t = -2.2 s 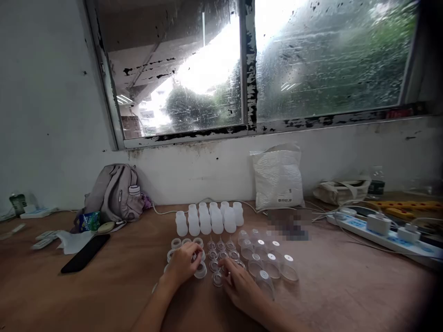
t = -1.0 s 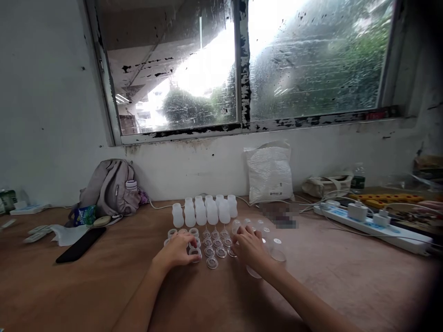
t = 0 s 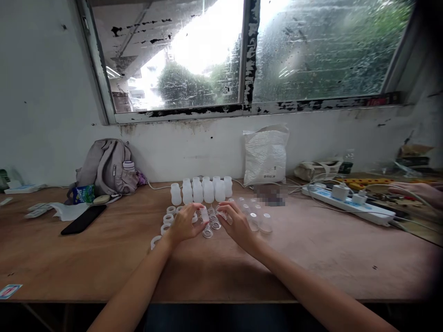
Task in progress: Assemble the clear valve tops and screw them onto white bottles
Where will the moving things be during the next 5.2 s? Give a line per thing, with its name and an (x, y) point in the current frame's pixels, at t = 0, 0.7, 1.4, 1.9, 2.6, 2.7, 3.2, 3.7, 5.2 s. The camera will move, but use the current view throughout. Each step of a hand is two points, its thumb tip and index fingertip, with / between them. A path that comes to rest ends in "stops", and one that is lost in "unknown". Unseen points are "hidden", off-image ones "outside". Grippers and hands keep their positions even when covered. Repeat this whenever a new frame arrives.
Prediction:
translucent white screw ring: (204, 215) (208, 220) (209, 219) (213, 221) stops
clear silicone valve top: (217, 214) (213, 220) stops
left hand: (205, 221)/(203, 208) (215, 226)/(212, 212) (213, 226)/(216, 210) (215, 228)/(220, 212) (209, 226)/(214, 215) (210, 226)/(215, 215) (209, 227)/(215, 217) (209, 225)/(213, 218) (213, 224)/(214, 220)
right hand: (222, 214)/(220, 213) (219, 224)/(215, 215) (216, 217)/(214, 213) (216, 218)/(217, 216) (217, 225)/(214, 218) (218, 226)/(215, 219) (217, 224)/(217, 221) (218, 226)/(216, 223) (218, 223)/(217, 224)

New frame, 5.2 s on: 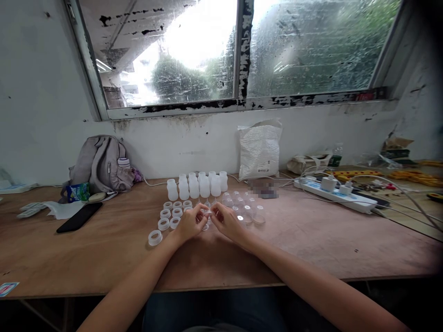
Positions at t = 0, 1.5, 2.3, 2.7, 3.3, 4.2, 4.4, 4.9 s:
translucent white screw ring: (207, 215) (207, 214) (203, 216) (202, 217) (205, 210) (206, 213) (206, 211) (196, 207)
clear silicone valve top: (208, 214) (208, 213) (206, 216) (205, 215) (209, 210) (211, 210) (210, 209) (198, 200)
white plastic bottle: (172, 190) (172, 190) (172, 190) (172, 190) (172, 190) (171, 190) (172, 186) (191, 226)
left hand: (208, 216)/(209, 212) (206, 215)/(207, 212) (202, 216)/(204, 212) (201, 216)/(203, 210) (201, 212)/(201, 206) (170, 181)/(170, 181) (170, 182)/(170, 180) (189, 220)/(186, 207)
right hand: (213, 215)/(213, 216) (212, 216)/(210, 213) (212, 221)/(206, 218) (210, 210)/(211, 210) (213, 207)/(214, 208) (215, 208)/(214, 208) (214, 209)/(214, 210) (198, 197)/(198, 199)

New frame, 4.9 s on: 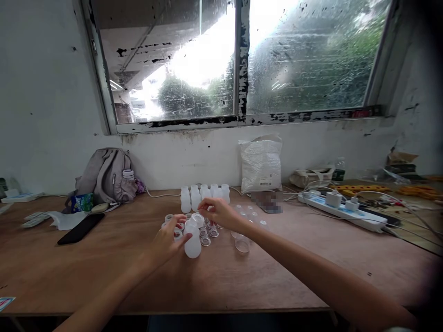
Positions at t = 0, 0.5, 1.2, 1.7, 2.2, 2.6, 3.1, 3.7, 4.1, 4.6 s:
translucent white screw ring: (197, 220) (196, 214) (209, 218) (210, 222) (210, 221) (211, 216) (211, 215) (202, 210) (208, 216) (207, 216)
clear silicone valve top: (199, 214) (196, 207) (215, 216) (216, 221) (215, 219) (214, 210) (214, 212) (214, 213) stops
white plastic bottle: (192, 241) (195, 233) (198, 222) (199, 225) (199, 225) (204, 235) (209, 231) (200, 219) stops
clear dome cap: (242, 243) (242, 243) (242, 243) (242, 243) (242, 243) (242, 243) (242, 243) (242, 243) (242, 243) (222, 202)
left hand: (190, 234)/(187, 220) (204, 229)/(199, 218) (203, 228)/(201, 213) (204, 232)/(204, 216) (206, 233)/(204, 216) (212, 227)/(214, 224) (220, 236)/(219, 231) (204, 223)/(200, 209) (199, 225)/(199, 215) (198, 225)/(197, 214)
right hand: (200, 211)/(199, 213) (197, 202)/(197, 205) (219, 215)/(218, 216) (218, 217)/(223, 223) (217, 216)/(218, 217) (214, 213)/(209, 211) (205, 205)/(205, 205) (197, 201)/(196, 199) (237, 230)/(236, 224) (226, 195)/(236, 208)

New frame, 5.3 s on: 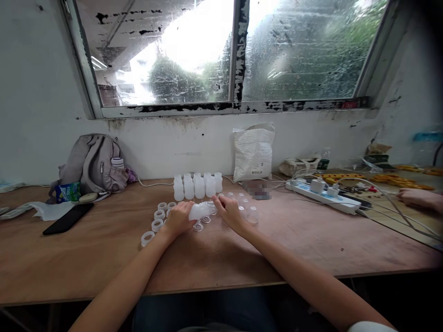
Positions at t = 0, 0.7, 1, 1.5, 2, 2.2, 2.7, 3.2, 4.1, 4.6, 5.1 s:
translucent white screw ring: (205, 209) (201, 205) (201, 205) (203, 209) (210, 222) (211, 223) (211, 217) (216, 197) (161, 180) (167, 182) (166, 183)
clear silicone valve top: (210, 208) (207, 203) (207, 204) (209, 208) (217, 223) (218, 223) (217, 216) (222, 195) (158, 176) (167, 178) (166, 177)
white plastic bottle: (196, 212) (192, 209) (192, 209) (193, 212) (199, 221) (199, 222) (201, 218) (207, 200) (166, 189) stops
clear dome cap: (213, 207) (209, 203) (209, 203) (211, 208) (219, 223) (219, 223) (219, 216) (223, 194) (157, 175) (167, 178) (166, 177)
left hand: (194, 216)/(194, 207) (192, 213)/(190, 205) (191, 212)/(190, 205) (191, 215)/(192, 207) (198, 225)/(200, 215) (195, 226)/(200, 218) (198, 224)/(199, 217) (201, 205)/(203, 201) (168, 189)/(162, 188) (172, 196)/(169, 185) (158, 215)/(156, 212)
right hand: (214, 197)/(222, 209) (211, 203)/(211, 198) (211, 208)/(209, 199) (211, 209)/(208, 203) (215, 203)/(209, 215) (216, 201)/(210, 216) (213, 195)/(210, 211) (214, 178)/(214, 192) (215, 165)/(217, 172) (191, 181)/(192, 186) (205, 216)/(203, 215)

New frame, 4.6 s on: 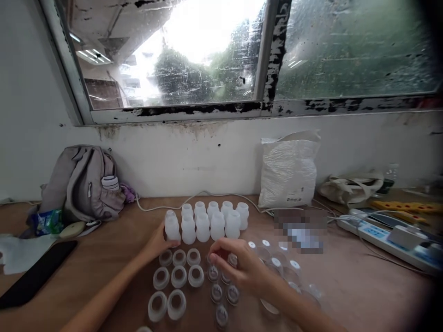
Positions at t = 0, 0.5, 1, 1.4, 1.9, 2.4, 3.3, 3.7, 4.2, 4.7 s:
translucent white screw ring: (144, 329) (144, 329) (177, 307) (238, 286) (232, 289) (232, 285) (240, 284) (245, 283) (243, 285) (239, 278)
clear silicone valve top: (221, 316) (221, 316) (233, 315) (262, 290) (244, 312) (237, 296) (239, 292) (242, 295) (241, 294) (241, 287)
left hand: (178, 242)/(174, 221) (153, 314)/(152, 297) outside/(183, 314) (242, 285)/(248, 298) (232, 287)/(245, 306) (230, 285)/(244, 301) (257, 315)/(242, 292) (256, 314)/(242, 297) (247, 306)/(239, 298) (237, 295)/(236, 283)
right hand: (211, 255)/(212, 262) (235, 319)/(231, 314) outside/(226, 321) (270, 298)/(265, 283) outside/(235, 330) (248, 321)/(242, 303) (254, 309)/(252, 286) (266, 315)/(258, 290) (269, 298)/(257, 287) (261, 305)/(249, 295)

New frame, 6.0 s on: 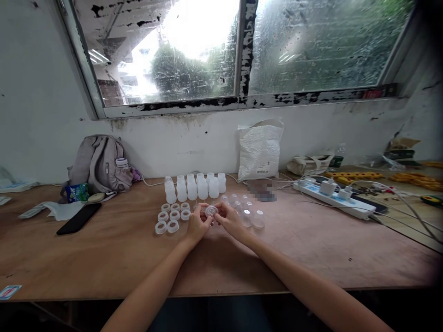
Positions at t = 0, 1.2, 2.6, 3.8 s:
right hand: (214, 214)/(213, 211) (215, 214)/(215, 213) (216, 206)/(215, 211) (212, 209)/(218, 219)

